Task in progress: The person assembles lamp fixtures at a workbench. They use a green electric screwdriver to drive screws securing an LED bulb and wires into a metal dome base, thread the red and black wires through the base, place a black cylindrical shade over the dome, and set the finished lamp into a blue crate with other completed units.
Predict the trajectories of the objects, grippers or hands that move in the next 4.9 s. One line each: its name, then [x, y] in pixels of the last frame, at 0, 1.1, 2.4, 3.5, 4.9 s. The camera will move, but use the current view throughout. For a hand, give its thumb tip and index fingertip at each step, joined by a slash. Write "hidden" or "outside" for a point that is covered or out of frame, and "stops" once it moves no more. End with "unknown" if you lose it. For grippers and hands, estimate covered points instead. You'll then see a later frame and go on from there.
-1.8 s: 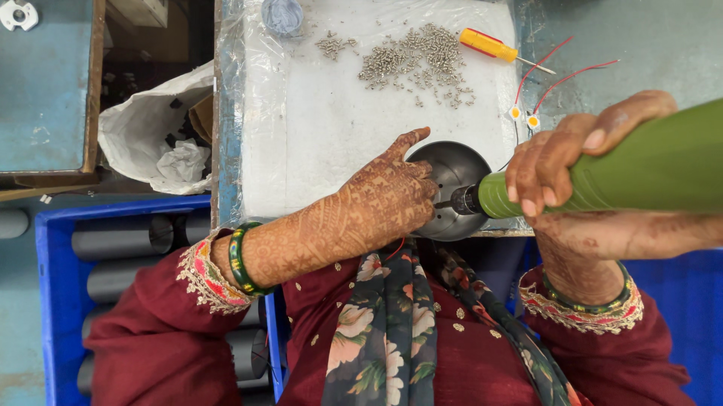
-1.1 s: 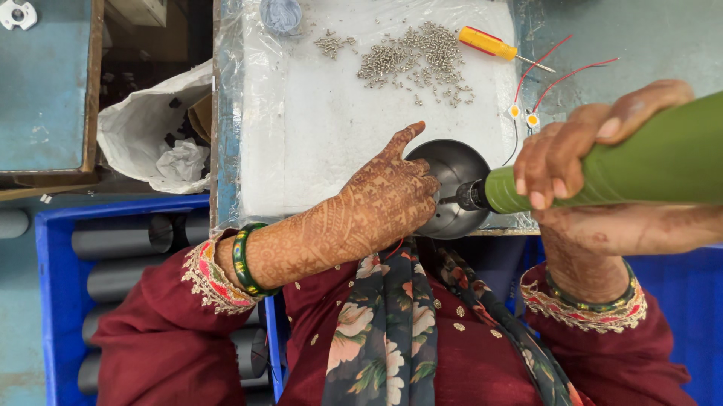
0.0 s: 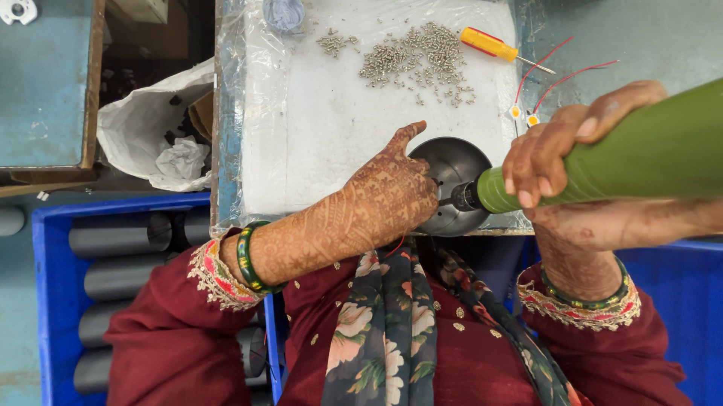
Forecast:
green electric screwdriver: [599, 158] [611, 172] [585, 198] [592, 207] [636, 132]
black cylindrical lamp housing with LED: [450, 186] [462, 191] [463, 200] [469, 196] [486, 217]
left hand: [409, 206]/[403, 213] [416, 218]/[421, 210] [419, 239]/[437, 218] [423, 250]/[452, 215] [472, 274]/[473, 178]
right hand: [706, 170]/[598, 134] [722, 189]/[614, 146] [678, 223]/[567, 178] [715, 255]/[572, 177] outside/[578, 131]

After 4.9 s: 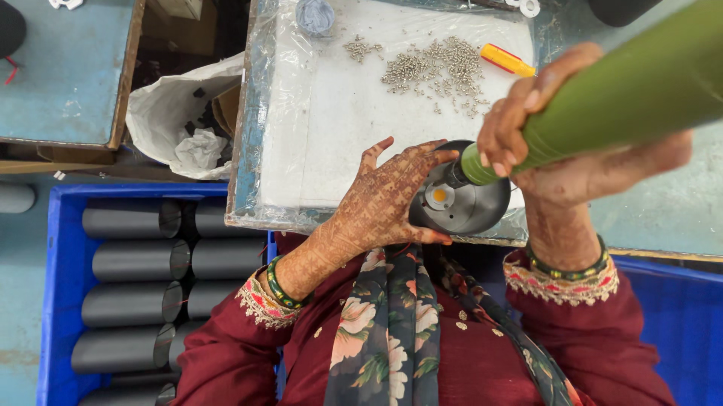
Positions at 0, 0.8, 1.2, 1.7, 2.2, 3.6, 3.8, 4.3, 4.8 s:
green electric screwdriver: [587, 104] [584, 81] [587, 82] [619, 13] outside outside stops
black cylindrical lamp housing with LED: [461, 194] [468, 162] [471, 160] [486, 187] [494, 207] outside outside outside outside
left hand: [445, 249]/[450, 156] [452, 231]/[453, 128] [452, 230]/[453, 126] [459, 241]/[464, 146] [471, 253]/[470, 168] [456, 229]/[456, 180] [454, 220]/[454, 172] [431, 182]/[443, 163] [442, 161]/[445, 133]
right hand: [720, 122]/[537, 102] [692, 87]/[523, 85] [698, 81]/[523, 88] outside [636, 49]/outside outside outside outside outside

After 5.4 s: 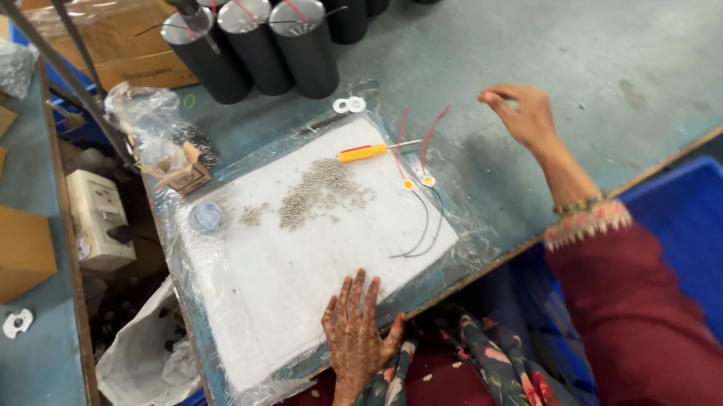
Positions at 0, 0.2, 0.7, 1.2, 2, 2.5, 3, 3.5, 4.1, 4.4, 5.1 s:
empty black cylindrical lamp housing: hidden hidden [570, 299] [570, 299] [588, 302] [628, 310] outside [592, 85] [640, 91] [651, 132] [354, 272]
empty black cylindrical lamp housing: hidden hidden [548, 266] [548, 266] [568, 266] [642, 266] [700, 109] [514, 88] [530, 78] stops
left hand: [399, 315]/[374, 277] [399, 331]/[374, 293] [432, 335]/[421, 310] [448, 306]/[425, 274] [485, 300]/[472, 262] [479, 312]/[469, 272] [440, 325]/[419, 291] [306, 341]/[284, 327] [308, 345]/[288, 334] [320, 349]/[300, 337] [331, 348]/[301, 331]
right hand: [486, 94]/[485, 91] [615, 179]/[603, 181] [666, 324]/[661, 323] [597, 245]/[618, 247] [583, 272]/[596, 271] [653, 288]/[664, 290] outside/[717, 114] [556, 98]/[559, 73] [605, 122]/[641, 118] [625, 175]/[660, 173] [381, 330]/[386, 310]

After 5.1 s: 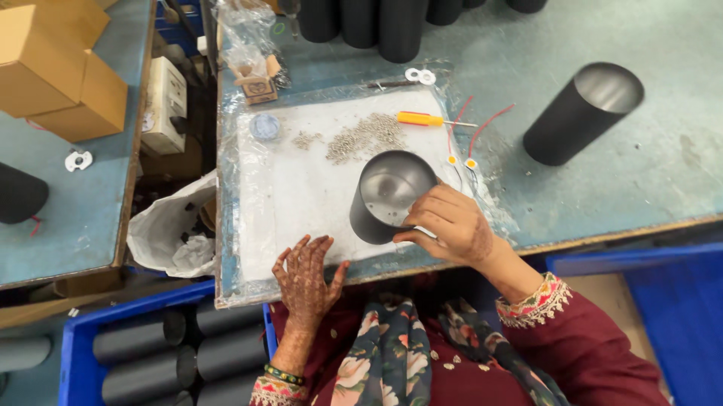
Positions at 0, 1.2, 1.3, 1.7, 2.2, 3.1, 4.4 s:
empty black cylindrical lamp housing: [391, 197] [367, 186] [368, 184] [369, 187] [369, 187] [376, 192] [411, 171]
left hand: [344, 261]/[327, 238] [341, 220]/[329, 184] [339, 220]/[329, 183] [358, 280]/[364, 266] [307, 249]/[317, 246] [325, 189]/[344, 172] [301, 198]/[312, 188]
right hand: [398, 239]/[409, 223] [388, 218]/[390, 189] [390, 212]/[388, 185] [494, 323]/[472, 311] [452, 275]/[437, 262] [388, 227]/[406, 200] [444, 171]/[454, 168]

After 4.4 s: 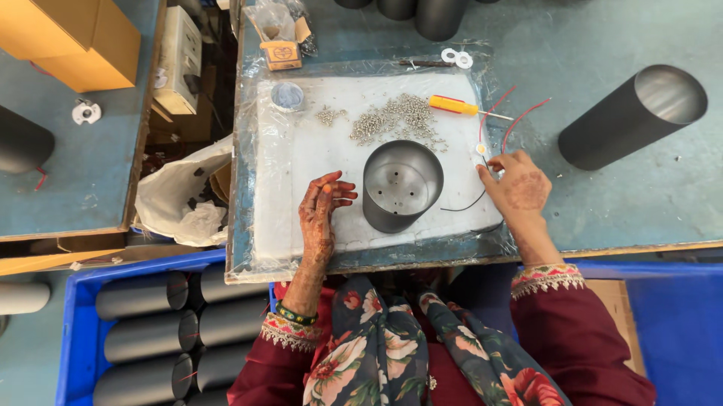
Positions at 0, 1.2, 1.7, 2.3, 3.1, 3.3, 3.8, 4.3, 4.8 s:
LED chip with red and black wires: [497, 166] [404, 242] [348, 225] [302, 152] [302, 143] stops
left hand: [328, 187]/[338, 176] [329, 171]/[333, 137] [338, 229]/[329, 220] [291, 158]/[284, 153] stops
right hand: [480, 171]/[491, 168] [433, 239]/[440, 235] [366, 228]/[369, 227] [317, 79]/[321, 58] [279, 79]/[281, 76] [279, 77]/[282, 73] [275, 68]/[282, 65] [278, 79]/[282, 78] [279, 61]/[283, 61]

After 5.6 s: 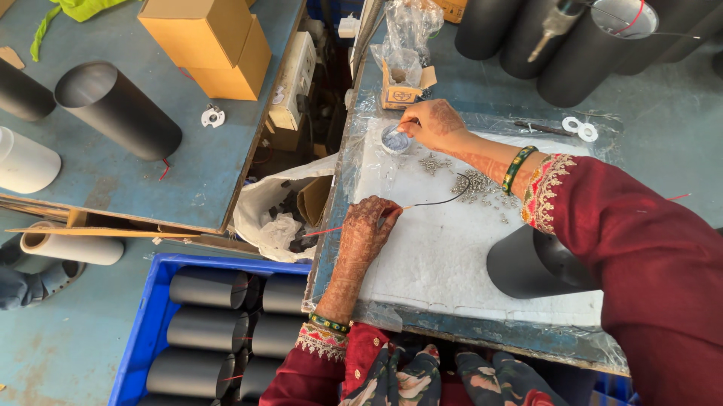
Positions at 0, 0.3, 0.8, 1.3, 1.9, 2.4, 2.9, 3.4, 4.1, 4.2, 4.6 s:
small white paste applicator stick: [395, 132] [394, 132] [394, 132] [393, 134] [396, 133] [410, 124] [410, 122] [418, 120] [418, 126] [417, 125] [414, 130]
right hand: [400, 128]/[403, 127] [398, 126]/[401, 126] [400, 130]/[400, 131] [400, 128]/[399, 129] [404, 129]/[403, 132] [413, 120]/[410, 117] [417, 119]/[413, 110] [429, 109]/[425, 108] [426, 113]/[423, 112] stops

